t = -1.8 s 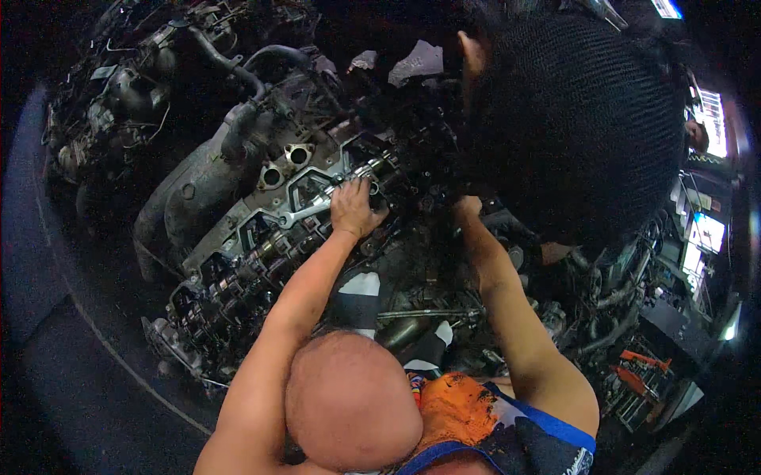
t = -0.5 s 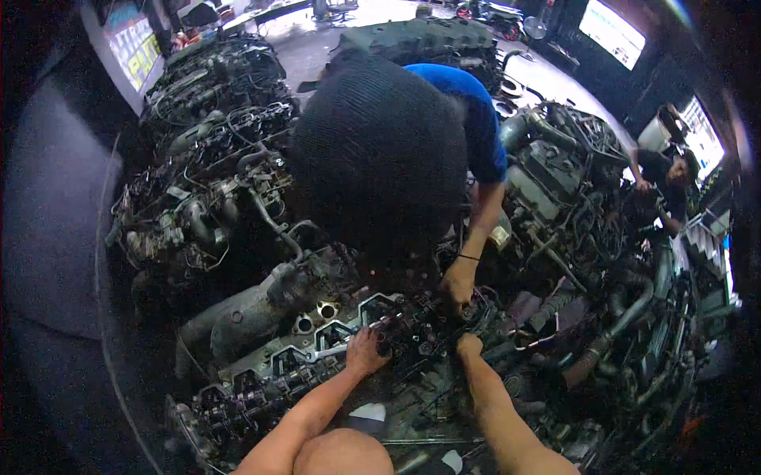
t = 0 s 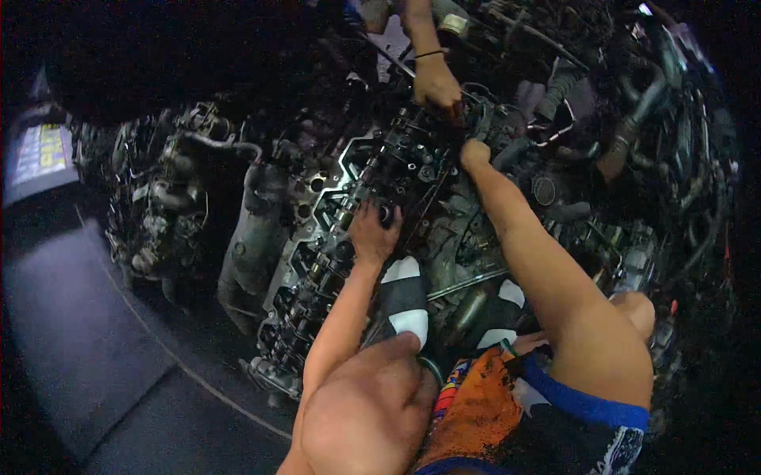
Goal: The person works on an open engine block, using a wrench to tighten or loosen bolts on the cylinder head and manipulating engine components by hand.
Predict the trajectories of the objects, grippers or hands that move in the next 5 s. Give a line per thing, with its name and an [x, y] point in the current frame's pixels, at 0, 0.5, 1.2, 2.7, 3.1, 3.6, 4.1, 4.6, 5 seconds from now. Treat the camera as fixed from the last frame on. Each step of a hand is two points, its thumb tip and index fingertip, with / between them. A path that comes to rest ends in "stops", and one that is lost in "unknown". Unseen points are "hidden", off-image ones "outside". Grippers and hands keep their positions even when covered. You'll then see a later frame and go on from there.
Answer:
silver combination wrench: [371, 217] [507, 108] [553, 214] [553, 239] [555, 239] [537, 234] [532, 214] stops
left hand: [395, 207]/[380, 201] [529, 73]/[517, 95] [454, 159]/[451, 155] [469, 159]/[469, 152] [466, 157]/[463, 154] [457, 157]/[459, 148] [461, 154]/[462, 147] [457, 161]/[462, 152] [455, 160]/[457, 151]
right hand: [464, 152]/[467, 151] [519, 157]/[501, 115] [558, 209]/[555, 204] [558, 235]/[556, 231] [557, 233]/[555, 229] [541, 230]/[535, 226] [534, 206]/[527, 202] stops

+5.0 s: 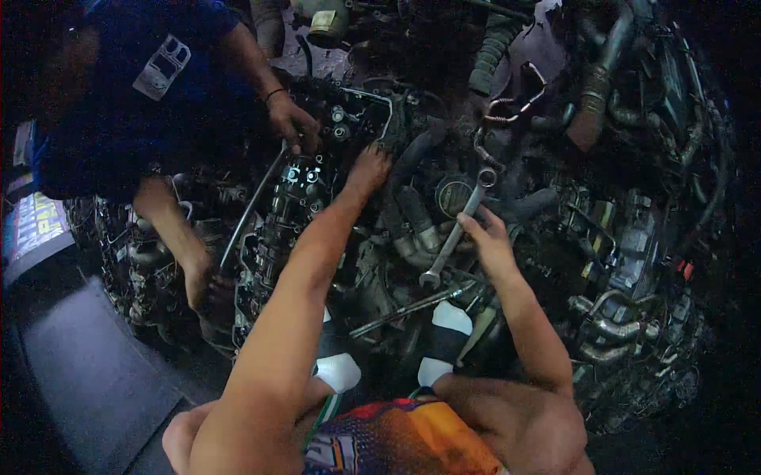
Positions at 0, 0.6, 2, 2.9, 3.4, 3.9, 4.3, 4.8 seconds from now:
silver combination wrench: [460, 228] [463, 227] [444, 228] [462, 220] stops
right hand: [463, 218]/[462, 209] [462, 216]/[463, 206] [445, 211]/[452, 204] [461, 208]/[470, 196] stops

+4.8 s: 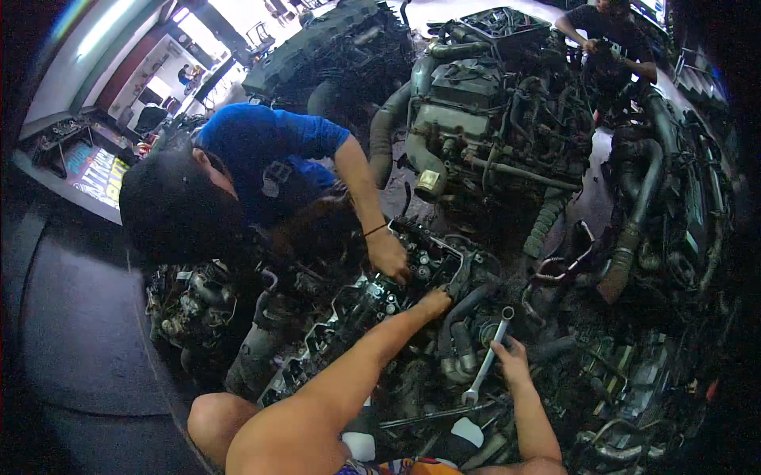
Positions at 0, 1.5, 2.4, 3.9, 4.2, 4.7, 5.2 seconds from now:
left hand: [442, 307]/[442, 305] [445, 309]/[445, 310] [441, 304]/[447, 300] [458, 307]/[455, 307] [463, 313]/[456, 308] stops

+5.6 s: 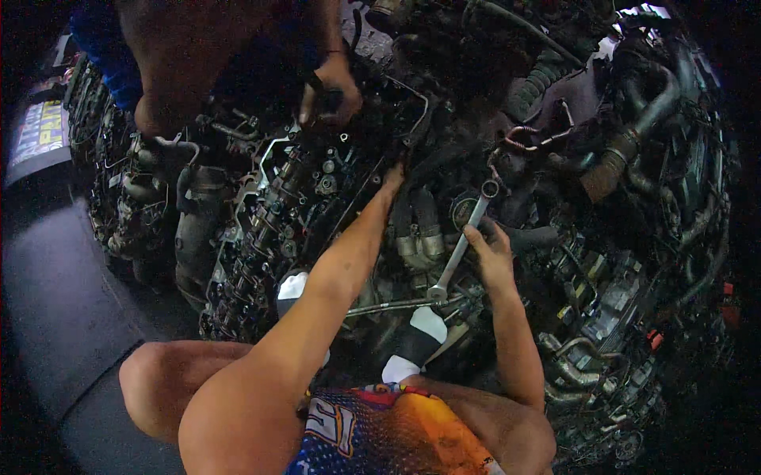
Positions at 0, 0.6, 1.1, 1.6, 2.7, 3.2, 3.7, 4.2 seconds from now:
silver combination wrench: [465, 240] [468, 241] [468, 239] [350, 243] [274, 226] stops
left hand: [428, 176]/[415, 160] [431, 179]/[415, 160] [426, 189]/[411, 172] [342, 250]/[379, 206] [286, 222]/[272, 204] [286, 223]/[270, 204] [277, 222]/[264, 204] [280, 221]/[269, 203]
right hand: [466, 228]/[470, 217] [469, 229]/[470, 220] [470, 224]/[473, 214] [351, 244]/[357, 227] [436, 156]/[440, 146] [429, 159]/[432, 156] [412, 151]/[417, 149] [408, 157]/[413, 154]

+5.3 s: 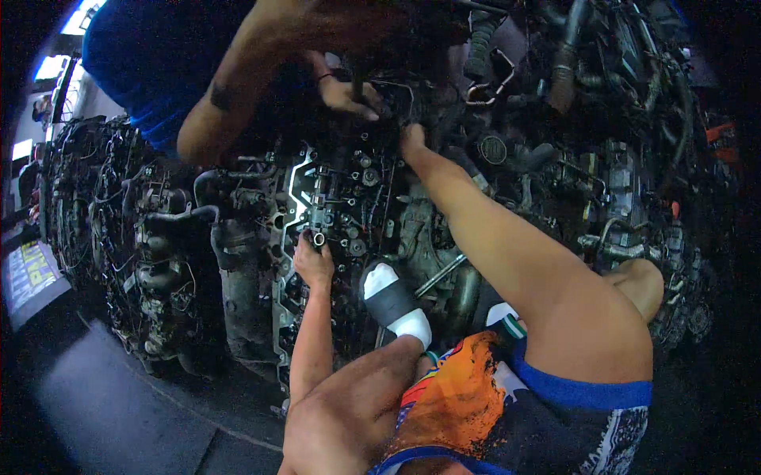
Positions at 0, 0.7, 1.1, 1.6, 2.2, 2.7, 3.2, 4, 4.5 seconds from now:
silver combination wrench: [315, 245] [307, 248] [310, 247] [314, 247] [312, 245] [307, 244] [372, 193] [379, 137] [359, 126]
left hand: [322, 243]/[305, 231] [315, 245]/[297, 236] [316, 245]/[297, 237] [321, 245]/[303, 233] [318, 242]/[299, 233] [313, 240]/[297, 232] [372, 184]/[370, 183] [390, 123]/[378, 125] [373, 117]/[359, 105]
right hand: [401, 141]/[404, 140] [392, 141]/[395, 136] [393, 132]/[396, 127] [397, 133]/[400, 131] [398, 134]/[402, 131] [446, 140]/[443, 113] [446, 142]/[442, 122] [449, 142]/[447, 123] [450, 139]/[449, 124]

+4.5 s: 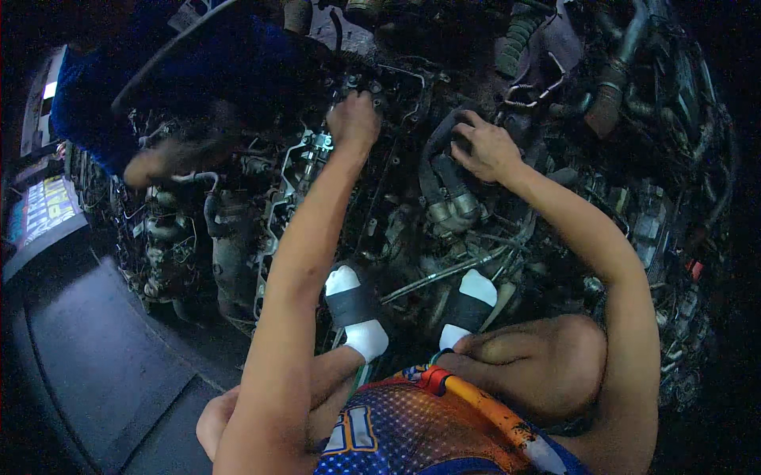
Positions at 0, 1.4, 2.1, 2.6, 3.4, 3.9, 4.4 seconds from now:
silver combination wrench: [359, 115] [359, 123] [369, 111] [379, 100] [410, 131] [325, 145] [354, 146]
left hand: [376, 108]/[363, 92] [361, 108]/[350, 114] [372, 96]/[367, 97] [385, 91]/[380, 91] [419, 124]/[415, 123] [310, 98]/[302, 69] [309, 136]/[286, 132]
right hand: [457, 146]/[462, 128] [457, 152]/[462, 134] [458, 154]/[466, 136] [461, 151]/[467, 135] [453, 151]/[461, 133] [443, 150]/[452, 135] [513, 242]/[524, 232]

